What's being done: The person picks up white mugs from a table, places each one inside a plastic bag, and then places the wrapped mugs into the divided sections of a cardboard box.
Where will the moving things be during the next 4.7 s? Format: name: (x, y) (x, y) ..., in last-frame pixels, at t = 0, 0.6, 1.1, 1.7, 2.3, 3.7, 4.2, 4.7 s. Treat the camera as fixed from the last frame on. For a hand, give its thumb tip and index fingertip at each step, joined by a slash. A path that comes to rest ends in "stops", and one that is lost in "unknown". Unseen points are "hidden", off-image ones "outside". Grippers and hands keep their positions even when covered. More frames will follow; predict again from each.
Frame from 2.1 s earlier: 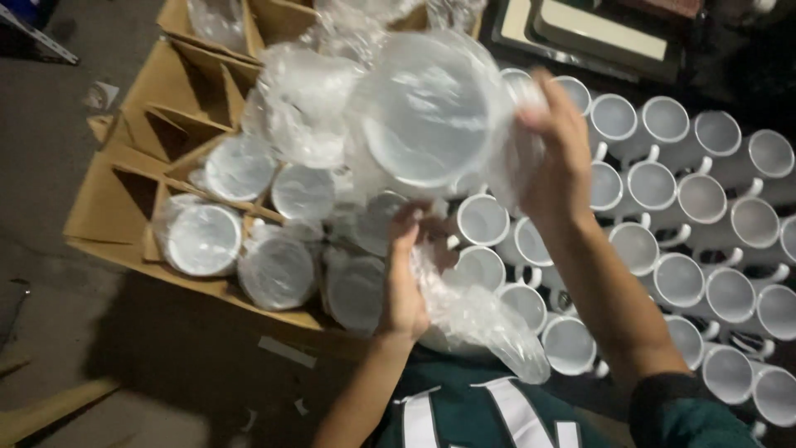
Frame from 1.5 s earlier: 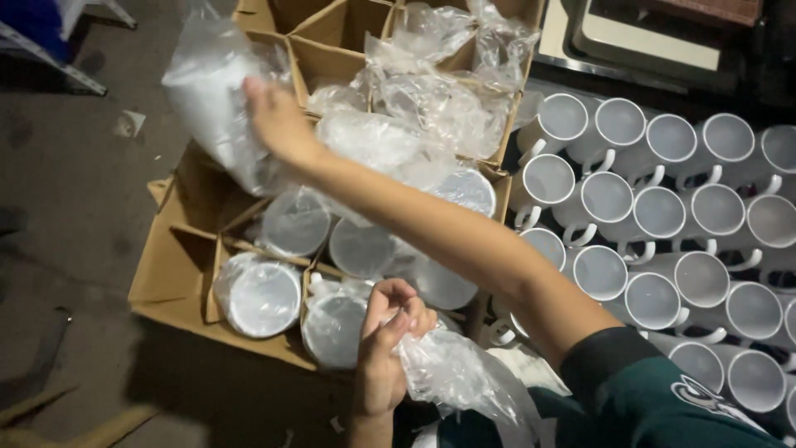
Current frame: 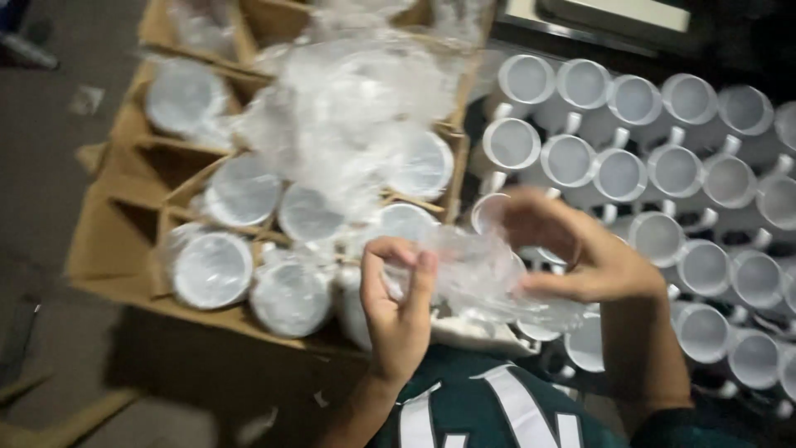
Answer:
white mug: (790, 373) (790, 373) (790, 373) (790, 373) outside outside outside (758, 243)
clear plastic bag: (479, 274) (739, 357) outside (752, 263) outside outside outside outside
left hand: (430, 259)/(409, 255) (660, 341)/(646, 291) (732, 296)/(743, 308) (630, 226)/(632, 218) (726, 269)/(711, 250) (786, 341)/(777, 339) outside (745, 344)/(742, 340)
right hand: (537, 304)/(504, 205) (755, 328)/(766, 302) (753, 314)/(780, 303) outside outside/(776, 405) outside outside/(778, 282) (795, 266)/(769, 254)

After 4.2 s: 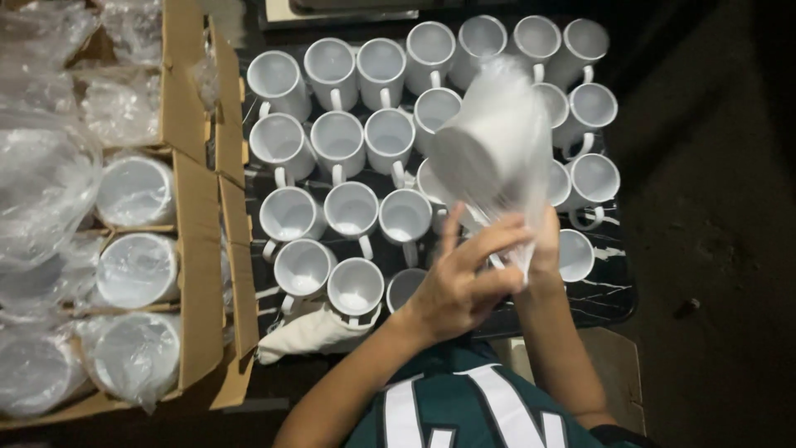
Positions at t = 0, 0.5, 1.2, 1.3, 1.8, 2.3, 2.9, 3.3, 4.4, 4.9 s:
white mug: (488, 143) (407, 150) (305, 298) (273, 307) (122, 238) outside outside outside outside outside
clear plastic bag: (495, 149) (411, 155) (299, 305) (265, 315) (115, 253) outside outside outside outside outside
clear plastic bag: hidden hidden hidden hidden hidden hidden hidden hidden (170, 141) (338, 217)
left hand: (512, 275)/(518, 272) (441, 244)/(445, 241) (298, 213)/(344, 231) (256, 214)/(320, 224) outside/(124, 194) outside outside outside (175, 184)/(158, 158) (260, 175)/(257, 175)
right hand: (529, 189)/(502, 178) (482, 159)/(463, 156) (329, 253)/(330, 238) (293, 247)/(295, 240) (180, 152)/(184, 167) outside outside outside (185, 211)/(180, 115) (387, 240)/(391, 225)

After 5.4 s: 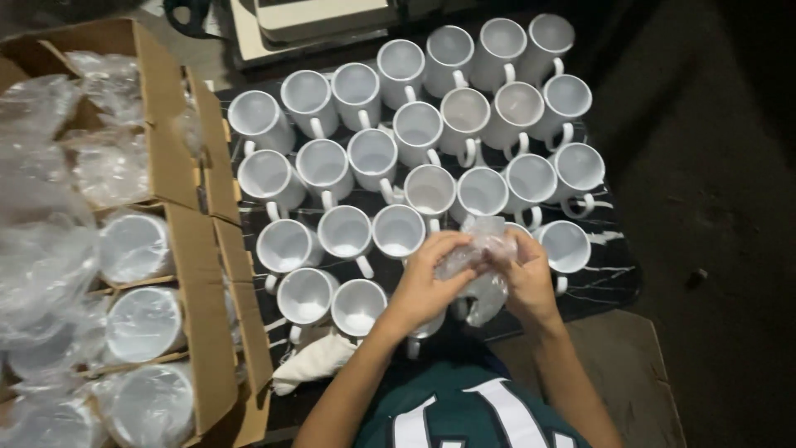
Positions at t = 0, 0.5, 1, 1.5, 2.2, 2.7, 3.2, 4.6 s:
white mug: (563, 246) (563, 246) (563, 246) (563, 246) (584, 298) (557, 253) (590, 210) (513, 196)
clear plastic bag: (480, 255) (512, 242) (532, 251) (516, 201) (564, 202) (588, 228) (607, 196) (522, 207)
left hand: (476, 279)/(473, 240) (452, 230)/(462, 230) (508, 270)/(501, 238) (468, 180)/(477, 187) (527, 215)/(531, 179) (536, 273)/(537, 264) (560, 292)/(567, 288) (519, 280)/(522, 253)
right hand: (490, 248)/(496, 243) (535, 267)/(532, 254) (577, 232)/(560, 227) (576, 275)/(586, 271) (640, 322)/(641, 309) (619, 260)/(616, 255) (675, 250)/(640, 224) (595, 225)/(566, 226)

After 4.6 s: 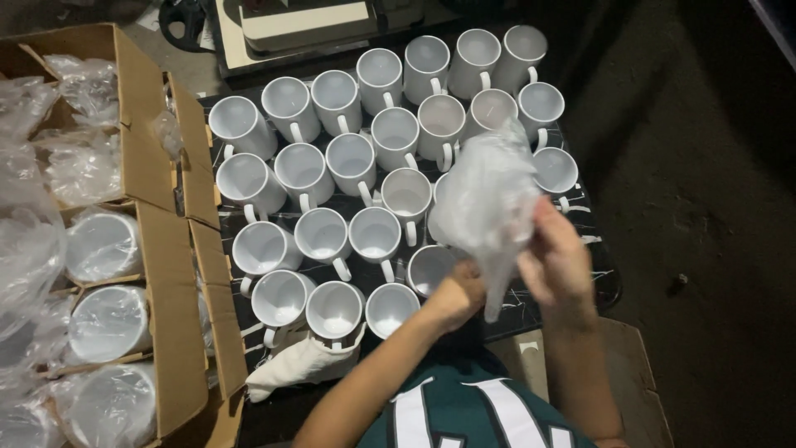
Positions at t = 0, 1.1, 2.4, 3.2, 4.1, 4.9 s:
white mug: (483, 199) (247, 264) outside outside outside outside
clear plastic bag: (488, 209) (186, 277) outside outside outside outside
left hand: (488, 283)/(492, 256) (278, 285)/(240, 246) outside outside outside (105, 307)/outside
right hand: (553, 225)/(525, 227) (277, 305)/(260, 278) outside outside outside (80, 295)/(67, 285)

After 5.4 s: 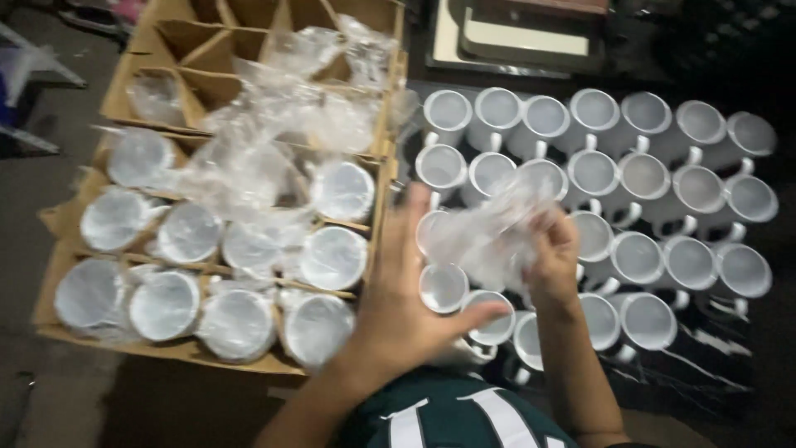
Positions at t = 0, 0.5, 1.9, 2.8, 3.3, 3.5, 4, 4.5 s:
white mug: (648, 321) (648, 321) (648, 321) (648, 321) (761, 391) outside outside outside
clear plastic bag: (491, 234) (601, 290) (700, 339) (688, 300) (719, 275) (770, 356) (794, 378) (782, 362)
left hand: (488, 296)/(415, 189) (537, 267)/(542, 246) (680, 316)/(678, 292) (635, 278)/(625, 276) (647, 273)/(643, 255) (676, 327)/(718, 319) (740, 404)/(724, 369) (706, 345)/(680, 321)
right hand: (536, 219)/(524, 208) (740, 296)/(705, 317) (742, 344)/(727, 337) (641, 374)/(627, 374) (708, 420)/(712, 411) (757, 442)/(784, 438) (784, 431)/(794, 420) outside

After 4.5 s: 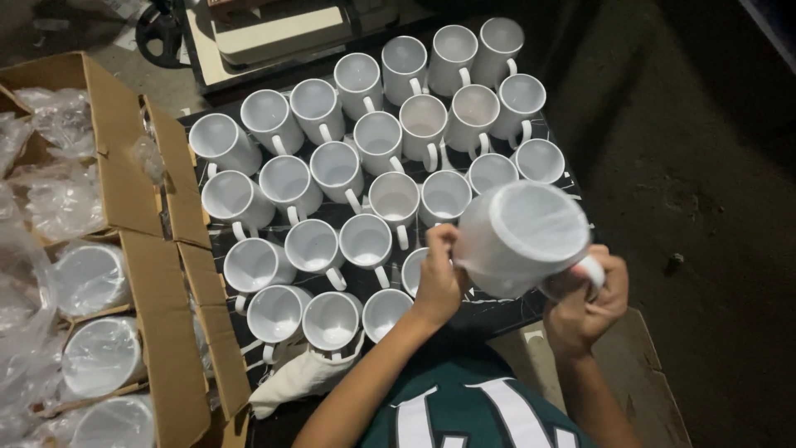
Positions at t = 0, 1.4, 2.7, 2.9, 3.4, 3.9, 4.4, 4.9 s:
white mug: (522, 236) (431, 239) (472, 210) (448, 216) (390, 230) (366, 246) (315, 244) (366, 210)
clear plastic bag: (520, 236) (429, 246) (463, 231) (439, 237) (349, 252) (301, 279) (176, 300) (250, 264)
left hand: (469, 251)/(455, 237) (448, 251)/(463, 233) (407, 266)/(373, 199) (441, 259)/(374, 214) (347, 276)/(368, 269) (280, 331)/(278, 290) (210, 359)/(104, 311) (233, 362)/(192, 337)
right hand: (565, 275)/(565, 269) (464, 268)/(466, 247) (483, 252)/(498, 228) (448, 266)/(475, 244) (400, 319)/(380, 297) (362, 259)/(354, 254) (239, 332)/(235, 283) (265, 270)/(248, 255)

